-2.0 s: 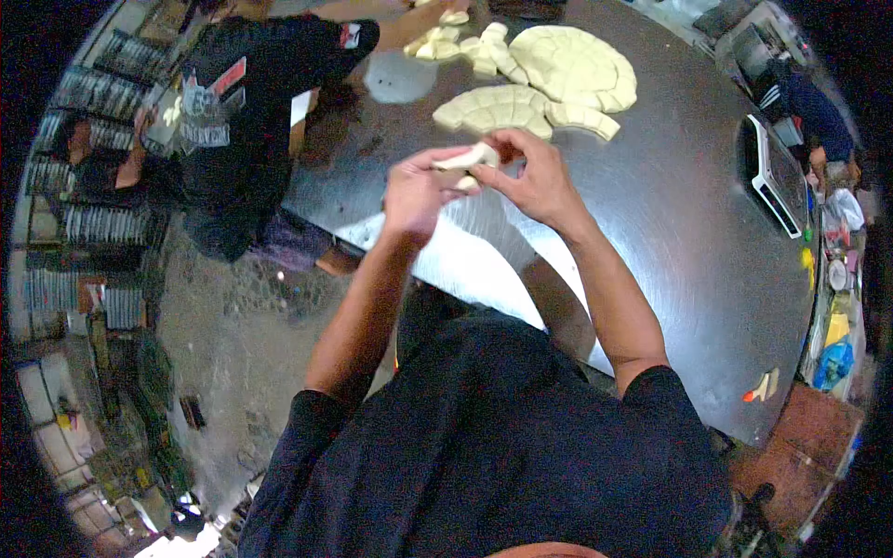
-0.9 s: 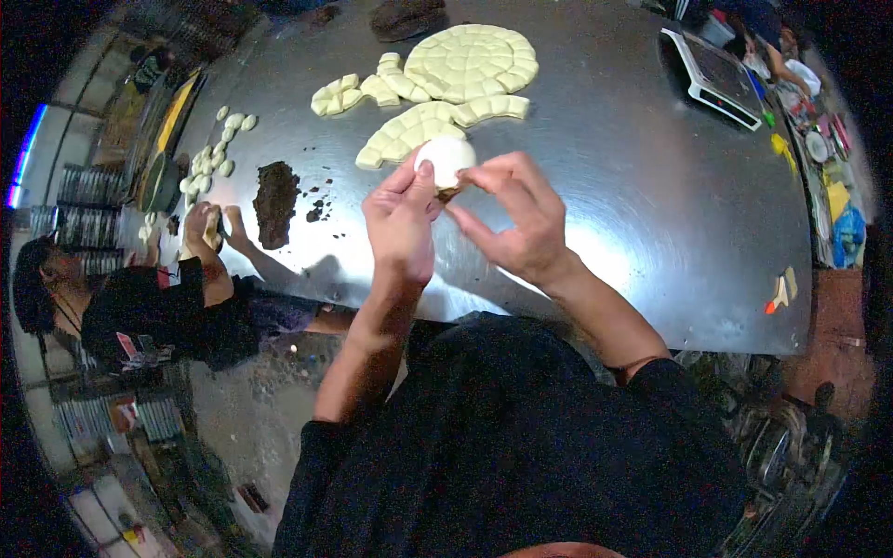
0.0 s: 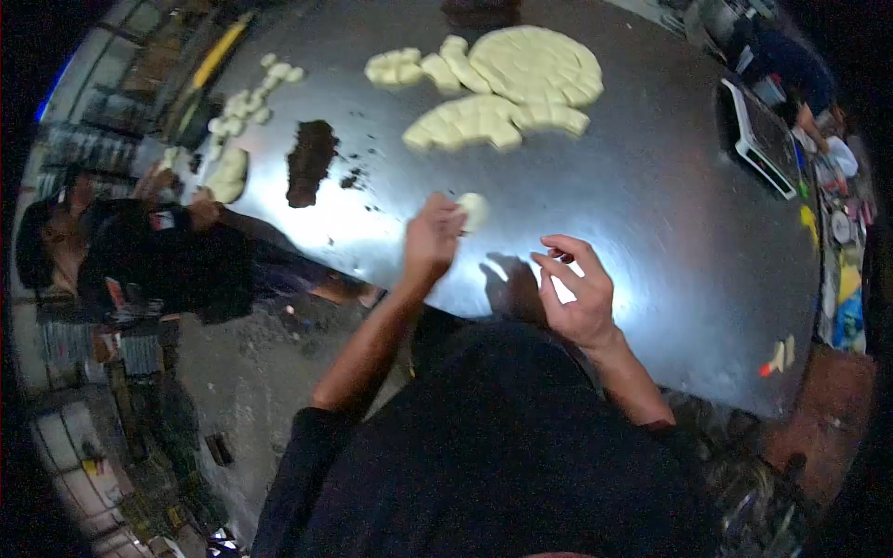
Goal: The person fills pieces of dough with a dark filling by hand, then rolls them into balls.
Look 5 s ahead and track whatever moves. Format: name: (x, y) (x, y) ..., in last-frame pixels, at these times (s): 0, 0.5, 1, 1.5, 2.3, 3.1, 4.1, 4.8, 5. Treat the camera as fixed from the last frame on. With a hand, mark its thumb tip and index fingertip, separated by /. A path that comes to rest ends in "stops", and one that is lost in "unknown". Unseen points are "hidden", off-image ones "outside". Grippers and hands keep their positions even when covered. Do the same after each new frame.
pale dough piece: (470, 212) (479, 267) (476, 270) (472, 273) hidden hidden hidden hidden hidden
pale dough piece: hidden hidden hidden hidden hidden (497, 256) (375, 253) (243, 249) (296, 250)
scored strip of dough: (553, 119) (553, 119) (553, 119) (553, 119) (548, 116) (587, 203) (500, 153) stops
left hand: (462, 224)/(462, 209) (477, 259)/(460, 267) (374, 295)/(374, 298) (373, 339)/(374, 350) (374, 322)/(381, 334) (489, 239)/(482, 233) (309, 206)/(355, 234) (326, 300)/(323, 289) (300, 270)/(305, 262)
right hand: (548, 272)/(541, 257) (552, 275)/(545, 263) (422, 247)/(422, 229) (458, 278)/(457, 255) (559, 129)/(561, 106) (634, 213)/(642, 202) (380, 253)/(382, 244) (302, 209)/(302, 208) (302, 206)/(307, 208)

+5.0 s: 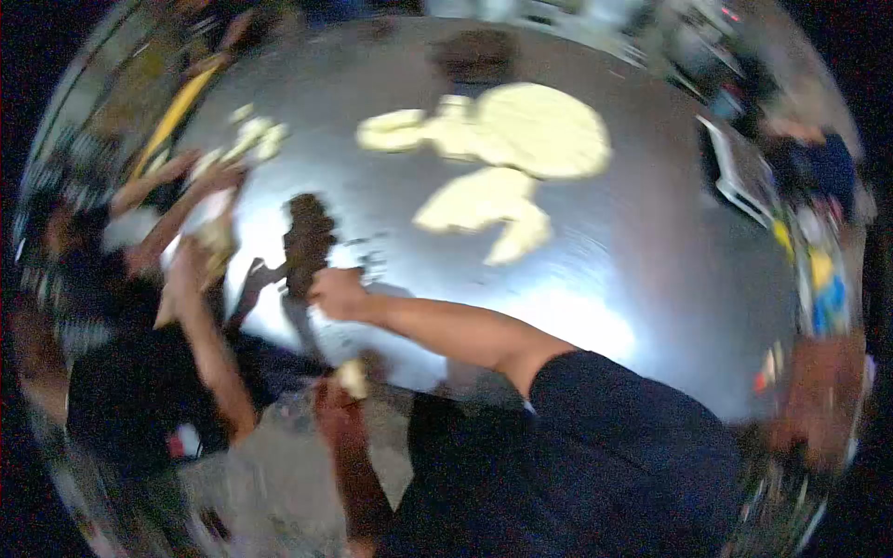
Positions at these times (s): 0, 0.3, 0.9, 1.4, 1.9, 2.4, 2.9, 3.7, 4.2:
pale dough piece: (350, 377) (359, 317) (449, 227) (496, 199) (494, 209) (494, 329) (405, 267) (256, 160) (256, 160)
pale dough piece: hidden hidden hidden hidden hidden hidden hidden (507, 251) (515, 275)
left hand: (332, 377)/(334, 367) (382, 342)/(380, 323) (551, 313)/(557, 277) (624, 314)/(634, 316) (573, 317)/(585, 329) (526, 354)/(514, 356) (426, 361)/(440, 381) (476, 268)/(465, 273) (519, 283)/(515, 256)
right hand: (319, 301)/(323, 302) (415, 345)/(383, 331) (589, 338)/(613, 315) (628, 345)/(649, 323) (579, 371)/(584, 355) (573, 351)/(568, 347) (471, 327)/(469, 299) (427, 340)/(426, 333) (535, 284)/(520, 246)

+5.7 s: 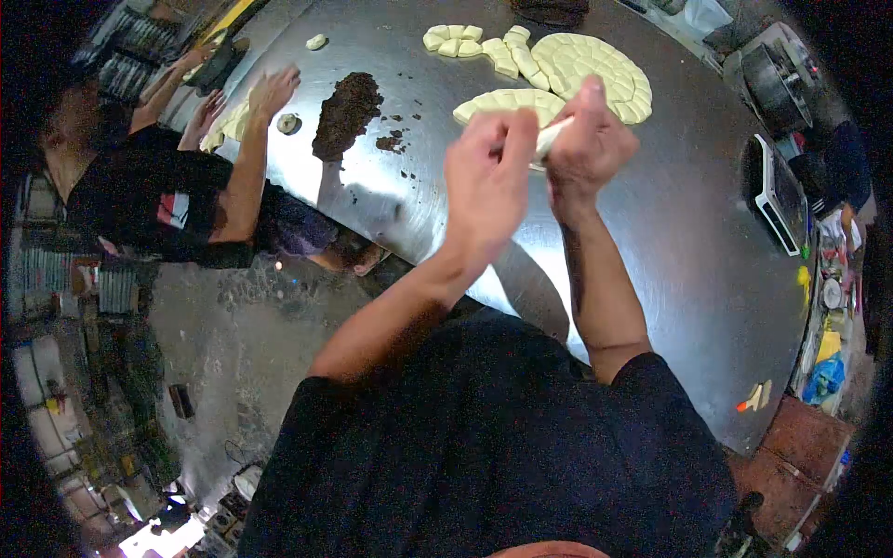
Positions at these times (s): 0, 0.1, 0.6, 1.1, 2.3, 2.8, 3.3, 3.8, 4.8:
pale dough piece: (550, 138) (530, 158) (384, 126) (379, 101) (406, 168) (492, 179) (479, 146) (464, 83) (618, 180)
portion of dark filling: hidden hidden hidden hidden hidden (486, 179) (468, 151) hidden hidden
left hand: (523, 111)/(530, 137) (474, 78)/(521, 131) (346, 267)/(373, 273) (329, 285)/(351, 292) (370, 240)/(388, 247) (463, 148)/(489, 154) (454, 121)/(474, 127) (439, 79)/(451, 71) (596, 183)/(600, 183)
right hand: (564, 94)/(543, 122) (553, 109)/(526, 115) (393, 130)/(384, 125) (386, 111)/(380, 110) (414, 178)/(412, 174) (510, 175)/(514, 163) (495, 156)/(501, 148) (474, 135)/(486, 110) (604, 240)/(604, 231)

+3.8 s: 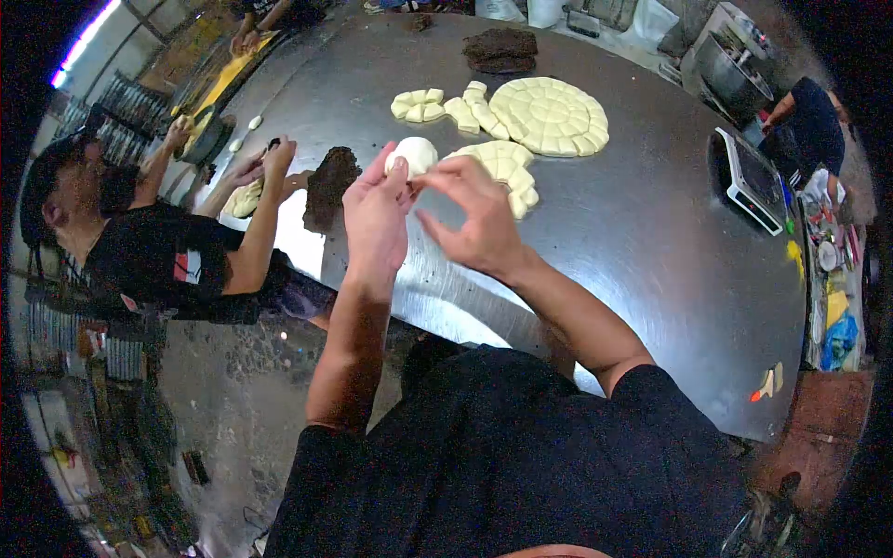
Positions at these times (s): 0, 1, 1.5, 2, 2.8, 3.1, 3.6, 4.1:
pale dough piece: (412, 158) (558, 212) (526, 304) (512, 307) hidden hidden hidden hidden
pale dough piece: hidden hidden hidden hidden (507, 196) (524, 189) (537, 306) (688, 295)
left hand: (393, 156)/(405, 146) (543, 220)/(549, 220) (524, 301)/(509, 306) (381, 297)/(399, 319) (476, 237)/(470, 223) (530, 216)/(523, 195) (502, 315)/(508, 294) (486, 285)/(492, 261)
right hand: (425, 200)/(429, 179) (557, 269)/(554, 262) (596, 231)/(598, 206) (509, 284)/(508, 271) (469, 234)/(468, 227) (544, 285)/(542, 281) (593, 337)/(601, 312) (609, 296)/(615, 273)

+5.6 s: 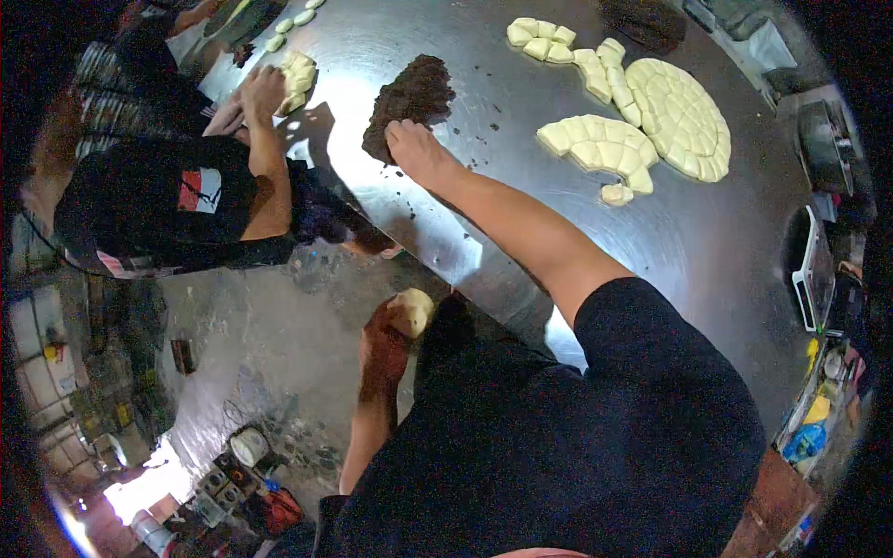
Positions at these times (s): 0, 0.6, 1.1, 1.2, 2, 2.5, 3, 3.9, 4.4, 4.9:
pale dough piece: (412, 311) (515, 266) (743, 420) (762, 452) (784, 502) (689, 379) (624, 361) (601, 243) hidden hidden
pale dough piece: (615, 194) (615, 194) (615, 194) (615, 194) (615, 194) (615, 194) (615, 194) (615, 194) (602, 216) (687, 338)
portion of dark filling: hidden (488, 198) (655, 297) hidden hidden hidden hidden hidden hidden hidden
left hand: (393, 303)/(406, 295) (460, 203)/(474, 212) (665, 280)/(674, 265) (667, 277)/(676, 261) (731, 315)/(732, 301) (614, 294)/(617, 286) (579, 311)/(561, 318) (399, 309)/(414, 323) (503, 284)/(503, 267) (731, 314)/(700, 357)
right hand: (399, 147)/(393, 137) (509, 209)/(503, 203) (661, 300)/(679, 291) (682, 345)/(704, 339) (723, 373)/(741, 383) (687, 370)/(690, 364) (732, 349)/(771, 324) (563, 181)/(556, 172) (604, 224)/(612, 215) (727, 369)/(711, 361)

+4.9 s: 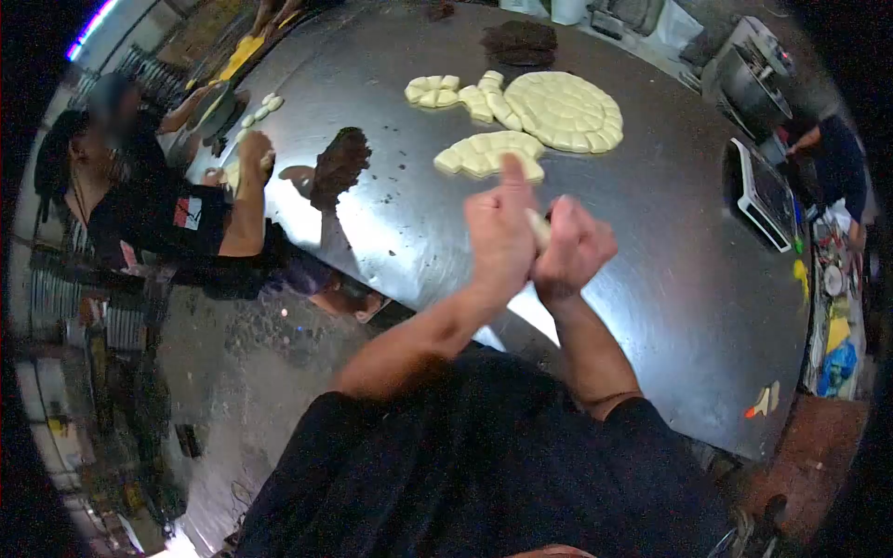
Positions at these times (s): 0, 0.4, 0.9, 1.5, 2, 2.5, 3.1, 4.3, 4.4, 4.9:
pale dough piece: (539, 230) (410, 280) (342, 324) (389, 236) (470, 222) (512, 193) (526, 166) (498, 291) stops
left hand: (507, 161)/(528, 220) (400, 269)/(406, 260) (340, 322)/(343, 316) (358, 244)/(367, 245) (453, 216)/(465, 211) (494, 191)/(504, 174) (502, 160)/(522, 182) (481, 294)/(482, 291) (483, 289)/(482, 283) (355, 294)/(384, 303)
right hand: (547, 208)/(550, 224) (430, 278)/(428, 273) (347, 183)/(340, 174) (376, 202)/(380, 190) (487, 234)/(489, 216) (521, 209)/(532, 191) (540, 226)/(554, 202) (545, 260)/(541, 246) (547, 214)/(540, 190) (483, 249)/(485, 246)

